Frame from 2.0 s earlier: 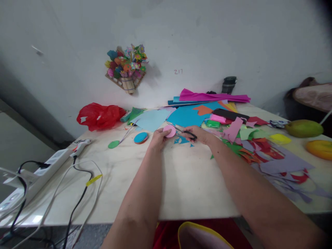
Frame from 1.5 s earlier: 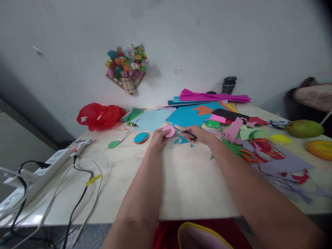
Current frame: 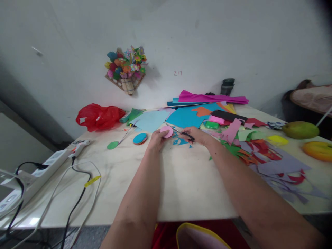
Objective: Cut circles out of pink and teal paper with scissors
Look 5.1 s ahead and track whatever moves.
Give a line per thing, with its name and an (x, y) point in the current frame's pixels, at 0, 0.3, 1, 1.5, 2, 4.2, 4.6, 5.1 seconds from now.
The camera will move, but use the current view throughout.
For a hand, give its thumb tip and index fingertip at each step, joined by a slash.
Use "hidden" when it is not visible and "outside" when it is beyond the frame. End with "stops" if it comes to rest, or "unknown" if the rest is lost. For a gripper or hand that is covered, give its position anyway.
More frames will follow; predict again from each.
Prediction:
black-handled scissors: (183, 134) (183, 134) (183, 136) (178, 142) stops
pink paper circle: (167, 131) (166, 132) (166, 129) (168, 130) (174, 131) (168, 130) (172, 132) (171, 130)
teal paper circle: hidden hidden hidden (168, 137) (171, 137) (140, 138) stops
teal paper sheet: (186, 118) (186, 118) (186, 118) (186, 118) (186, 118) (186, 118) (186, 118) (181, 109)
right hand: (178, 135)/(182, 138) (179, 134)/(182, 138) (176, 138)/(180, 137) (176, 136)/(177, 138) (173, 131)/(178, 132) (197, 126)/(198, 123) (194, 127)/(193, 125) (189, 122)/(188, 115)

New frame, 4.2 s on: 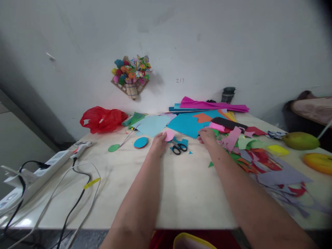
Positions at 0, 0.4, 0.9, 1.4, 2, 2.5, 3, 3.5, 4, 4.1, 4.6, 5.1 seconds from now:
pink paper circle: (169, 135) (172, 137) (172, 135) (170, 132) (175, 137) (177, 139) (177, 139) (177, 141) (177, 141) stops
teal paper sheet: (187, 124) (187, 124) (182, 115) (162, 121) (168, 130) (169, 130) (170, 130) (177, 131) stops
left hand: (168, 132)/(168, 134) (172, 133)/(170, 137) (169, 133)/(171, 134) (168, 131)/(168, 130) (174, 134)/(172, 137) (177, 135)/(176, 137) (177, 136)/(176, 137) (178, 138)/(164, 131) (177, 137)/(163, 131) (177, 137)/(163, 130) (171, 129)/(171, 134) (176, 135)/(175, 139)
right hand: (197, 132)/(198, 130) (194, 133)/(194, 131) (189, 128)/(189, 121) (176, 131)/(175, 128) (179, 130)/(181, 134) (178, 136)/(180, 135) (180, 134)/(181, 135) (187, 131)/(189, 127) (176, 137)/(179, 136) stops

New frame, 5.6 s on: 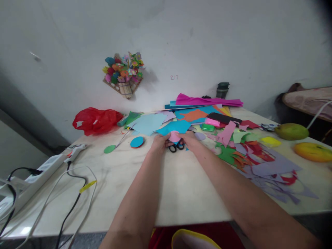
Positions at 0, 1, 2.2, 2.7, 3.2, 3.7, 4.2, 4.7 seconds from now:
pink paper circle: (175, 136) (175, 136) (174, 135) (173, 137) (172, 135) (171, 135) (171, 137) (162, 133)
teal paper sheet: (174, 128) (174, 128) (173, 128) (173, 128) (172, 127) (173, 127) (173, 129) (161, 125)
left hand: (173, 133)/(170, 136) (174, 133)/(172, 137) (175, 134)/(172, 136) (174, 134)/(170, 137) (174, 132)/(172, 134) (175, 133)/(172, 133) (175, 134)/(171, 134) (163, 130)/(160, 132)
right hand: (174, 133)/(177, 134) (174, 132)/(178, 133) (174, 132)/(178, 134) (174, 133)/(177, 134) (173, 132)/(177, 133) (175, 128)/(177, 129) (181, 125)/(180, 124) (173, 147)/(174, 144)

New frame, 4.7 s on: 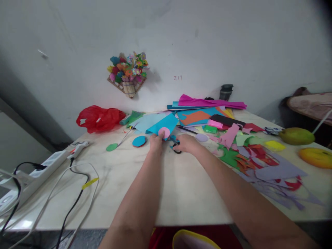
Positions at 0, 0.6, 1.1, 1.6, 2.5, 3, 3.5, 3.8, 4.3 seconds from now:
black-handled scissors: (176, 146) (176, 144) (185, 141) (193, 137) (188, 138) stops
right hand: (175, 148)/(176, 145) (179, 148)/(176, 145) (186, 145)/(185, 145) (191, 141)/(195, 142) (181, 141)/(188, 144) (180, 141)/(188, 144) (181, 141)/(190, 143) (181, 141)/(188, 144) (180, 140)/(186, 144)

